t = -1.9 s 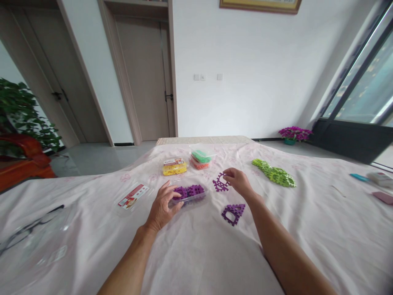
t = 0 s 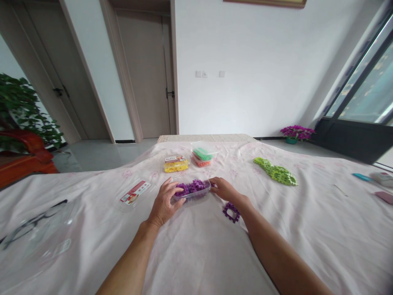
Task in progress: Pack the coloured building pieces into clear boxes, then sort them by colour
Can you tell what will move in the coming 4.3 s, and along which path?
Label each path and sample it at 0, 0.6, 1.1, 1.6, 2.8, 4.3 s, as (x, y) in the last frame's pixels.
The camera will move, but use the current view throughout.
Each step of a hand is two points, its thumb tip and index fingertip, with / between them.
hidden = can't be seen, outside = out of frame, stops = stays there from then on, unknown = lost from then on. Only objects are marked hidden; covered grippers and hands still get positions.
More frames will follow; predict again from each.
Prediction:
purple square frame piece: (232, 212) (232, 212) (232, 212) (232, 212) (207, 172) hidden
purple triangular piece: (240, 206) (240, 206) (240, 206) (240, 206) (240, 206) (230, 186)
left hand: (182, 198)/(183, 191) (183, 198)/(183, 188) (183, 198)/(181, 184) (183, 197)/(181, 184) (182, 196)/(180, 183) (182, 196)/(179, 181)

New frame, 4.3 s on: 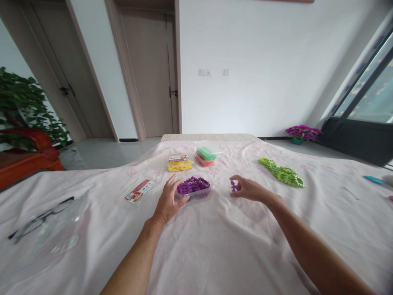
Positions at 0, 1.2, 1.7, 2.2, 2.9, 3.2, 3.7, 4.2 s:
clear lid with red and white label: (140, 190) (140, 190) (140, 190) (142, 188) (194, 183) (199, 180) (195, 181) (194, 182)
purple triangular piece: (235, 187) (195, 177) hidden hidden hidden hidden hidden hidden
left hand: (187, 196)/(183, 181) (187, 196)/(183, 180) (184, 194)/(178, 177) (152, 193)/(136, 185) (194, 197)/(189, 171) (203, 196)/(196, 171) (187, 177)/(183, 170) (179, 177)/(179, 180)
right hand: (234, 195)/(232, 185) (197, 174)/(195, 174) (203, 168)/(199, 165) (215, 180)/(210, 178) (217, 175)/(210, 175) (216, 175)/(209, 176) (211, 177)/(208, 175) (211, 177)/(209, 180)

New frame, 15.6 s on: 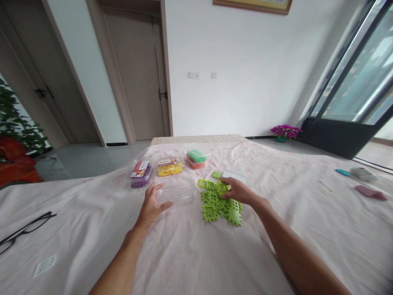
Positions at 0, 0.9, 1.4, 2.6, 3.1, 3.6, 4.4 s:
lime green square frame piece: (224, 188) (169, 192) (171, 196) stops
lime green arch frame piece: hidden hidden hidden (193, 180) (186, 193) stops
left hand: (171, 201)/(163, 185) (173, 207)/(166, 182) (173, 204)/(169, 186) (173, 204)/(170, 187) (173, 204)/(170, 187) (172, 202)/(169, 187) (172, 201)/(168, 200)
right hand: (224, 196)/(219, 179) (173, 195)/(171, 185) (187, 178)/(182, 176) (196, 182)/(190, 174) (190, 186)/(187, 188) (220, 185)/(213, 180) (208, 183)/(208, 179)

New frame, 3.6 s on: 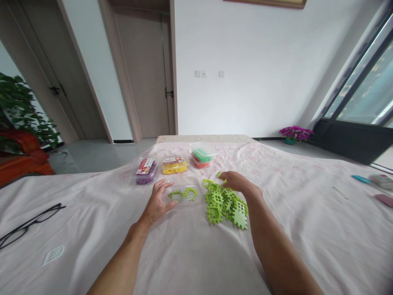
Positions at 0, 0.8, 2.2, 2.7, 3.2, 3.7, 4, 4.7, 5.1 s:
clear plastic box: (183, 194) (184, 194) (181, 200) (181, 200) (178, 197) (175, 195) (175, 197) (178, 196) (179, 196)
lime green toothed piece: (211, 184) (213, 184) (184, 189) (184, 187) (184, 196) stops
lime green open frame piece: hidden hidden (229, 186) (229, 186) (229, 186) (229, 186) (229, 186) (230, 186) (226, 177)
left hand: (176, 201)/(173, 185) (176, 199)/(172, 199) (182, 184)/(182, 181) (180, 185)/(178, 181) unknown
right hand: (226, 186)/(218, 180) (213, 184)/(213, 179) (186, 179)/(183, 176) (186, 193)/(182, 177) (200, 186)/(193, 177) (237, 181)/(234, 178) (243, 187)/(238, 179) (231, 189)/(230, 182) (226, 181)/(227, 173)

